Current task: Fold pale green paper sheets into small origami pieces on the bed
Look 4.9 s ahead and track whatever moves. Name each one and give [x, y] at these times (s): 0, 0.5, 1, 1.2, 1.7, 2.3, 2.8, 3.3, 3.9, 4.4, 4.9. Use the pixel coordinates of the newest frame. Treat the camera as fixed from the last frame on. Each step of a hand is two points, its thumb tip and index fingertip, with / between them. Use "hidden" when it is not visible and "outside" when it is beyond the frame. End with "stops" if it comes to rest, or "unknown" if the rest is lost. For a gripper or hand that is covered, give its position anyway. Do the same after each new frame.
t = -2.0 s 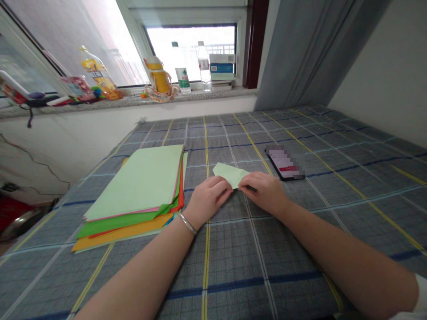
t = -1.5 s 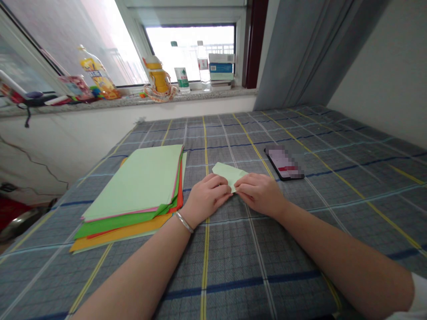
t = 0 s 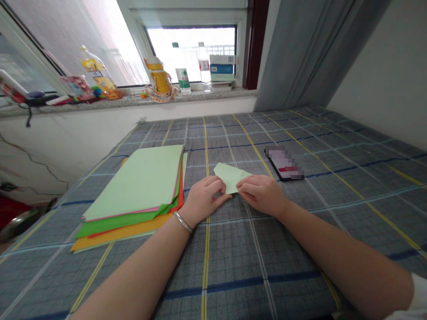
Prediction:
folded pale green paper: [232, 177] [233, 176] [228, 174] [226, 168] [226, 167] [231, 194] [229, 198] [234, 202] [236, 189] stops
left hand: [232, 196]/[224, 195] [234, 196]/[231, 198] [221, 185]/[221, 186] [214, 180]/[214, 183] [209, 179]/[205, 180] [207, 183]/[209, 176] [216, 186]/[217, 165] [240, 217]/[231, 188] [228, 211]/[238, 199] [233, 209]/[235, 200] [234, 206]/[232, 205]
right hand: [241, 192]/[241, 195] [238, 193]/[236, 196] [252, 182]/[248, 184] [257, 179]/[253, 180] [263, 180]/[261, 180] [252, 185]/[245, 161] [249, 194]/[245, 196] [246, 206]/[237, 202] [248, 198]/[247, 200] [248, 202]/[251, 201] [247, 213]/[251, 204]

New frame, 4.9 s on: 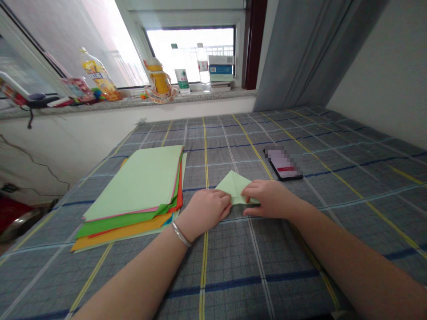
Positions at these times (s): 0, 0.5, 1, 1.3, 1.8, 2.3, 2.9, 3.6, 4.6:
folded pale green paper: [235, 188] [236, 192] [236, 190] [235, 192] [234, 194] [235, 193] [240, 193] [244, 193] [246, 193]
left hand: [232, 206]/[231, 205] [232, 211]/[233, 209] [235, 209]/[236, 200] [229, 202]/[228, 202] [224, 192]/[218, 193] [223, 190]/[226, 185] [240, 200]/[238, 181] [238, 191]/[238, 177] [244, 191]/[238, 178]
right hand: [245, 213]/[249, 204] [247, 210]/[247, 208] [247, 204]/[241, 199] [243, 198]/[246, 202] [243, 189]/[248, 187] [243, 187]/[247, 184] [246, 184]/[249, 183] [261, 184]/[259, 177] [268, 192]/[276, 195]

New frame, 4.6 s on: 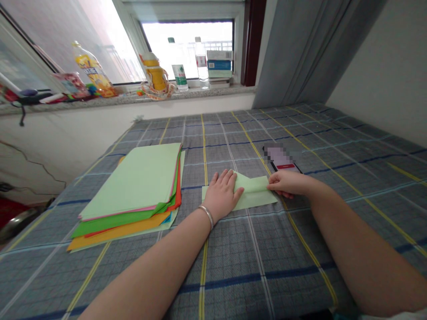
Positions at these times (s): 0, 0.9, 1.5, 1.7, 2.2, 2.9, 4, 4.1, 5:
folded pale green paper: [245, 191] [244, 191] [241, 194] [240, 195] [240, 189] [243, 190] [238, 189] [237, 188] [235, 191]
right hand: [267, 190]/[275, 192] [273, 190]/[273, 190] [240, 184]/[238, 176] [238, 189]/[239, 179] [239, 192]/[244, 182] [259, 190]/[269, 190] [243, 190]/[244, 189] [241, 191]/[245, 188] [257, 192]/[266, 188]

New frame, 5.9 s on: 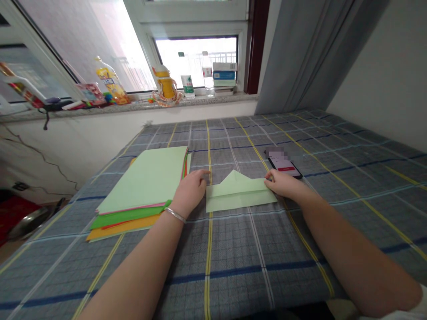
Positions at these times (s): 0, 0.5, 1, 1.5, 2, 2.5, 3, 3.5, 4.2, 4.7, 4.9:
folded pale green paper: [238, 192] [241, 191] [241, 174] [242, 178] [241, 174] [240, 172] [235, 178] [234, 191] [234, 191] [234, 189] [233, 185]
left hand: [203, 180]/[211, 173] [228, 194]/[236, 192] [245, 206]/[244, 178] [243, 208]/[246, 180] [233, 198]/[242, 178] [220, 178]/[227, 174] [214, 174]/[216, 174] [212, 187]/[215, 182] [226, 196]/[234, 190] [232, 215]/[234, 190] [231, 201]/[231, 197]
right hand: [265, 182]/[266, 180] [252, 182]/[254, 183] [251, 174]/[249, 174] [247, 179]/[245, 178] [238, 187]/[234, 182] [255, 174]/[258, 159] [256, 172]/[257, 166] [256, 182]/[254, 180] [243, 202]/[234, 195] [244, 205]/[239, 199] [246, 195]/[246, 198]

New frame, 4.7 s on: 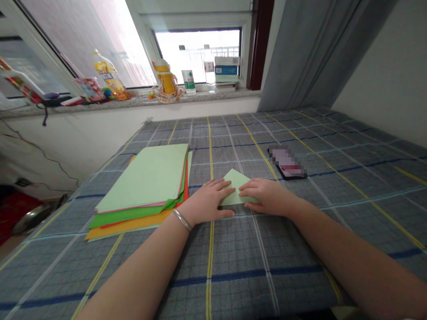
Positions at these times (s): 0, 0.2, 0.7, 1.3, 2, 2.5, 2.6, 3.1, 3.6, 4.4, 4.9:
left hand: [234, 215]/[237, 189] [234, 201]/[233, 197] [227, 190]/[222, 190] [219, 187]/[217, 188] [216, 193]/[213, 185] [209, 194]/[204, 193] [207, 193]/[203, 194] [206, 191]/[207, 184] [234, 190]/[238, 178] [243, 189]/[238, 179] [243, 190]/[237, 179]
right hand: [247, 206]/[241, 199] [249, 195]/[249, 198] [245, 185]/[249, 186] [244, 183]/[245, 178] [237, 193]/[237, 190] [240, 188]/[241, 181] [240, 187]/[242, 182] [241, 186]/[243, 183] [247, 185]/[248, 181] [260, 188]/[260, 181] [243, 189]/[251, 179]

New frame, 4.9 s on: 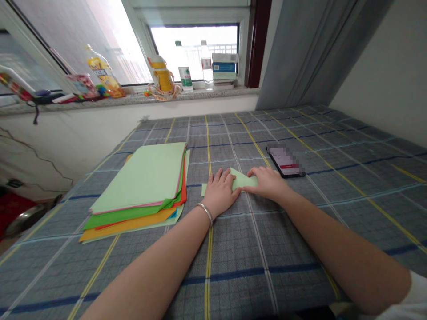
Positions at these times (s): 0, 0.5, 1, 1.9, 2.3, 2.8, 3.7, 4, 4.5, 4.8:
folded pale green paper: [239, 181] [239, 181] [239, 181] [236, 181] [232, 182] [230, 182] [232, 182] [232, 180] [232, 182] [234, 177]
left hand: [242, 189]/[235, 177] [241, 190]/[235, 177] [240, 190]/[235, 178] [239, 190]/[234, 172] [224, 192]/[223, 173] [208, 193]/[208, 177] [202, 194]/[211, 181] [200, 194]/[211, 183] [207, 189]/[210, 183] [216, 197]/[211, 181]
right hand: [241, 188]/[249, 178] [248, 190]/[253, 178] [263, 191]/[266, 182] [243, 188]/[245, 187] [239, 191]/[245, 185] [239, 191]/[247, 186] [267, 190]/[270, 187] [264, 185]/[268, 185] [261, 188]/[270, 186] [263, 184]/[269, 183]

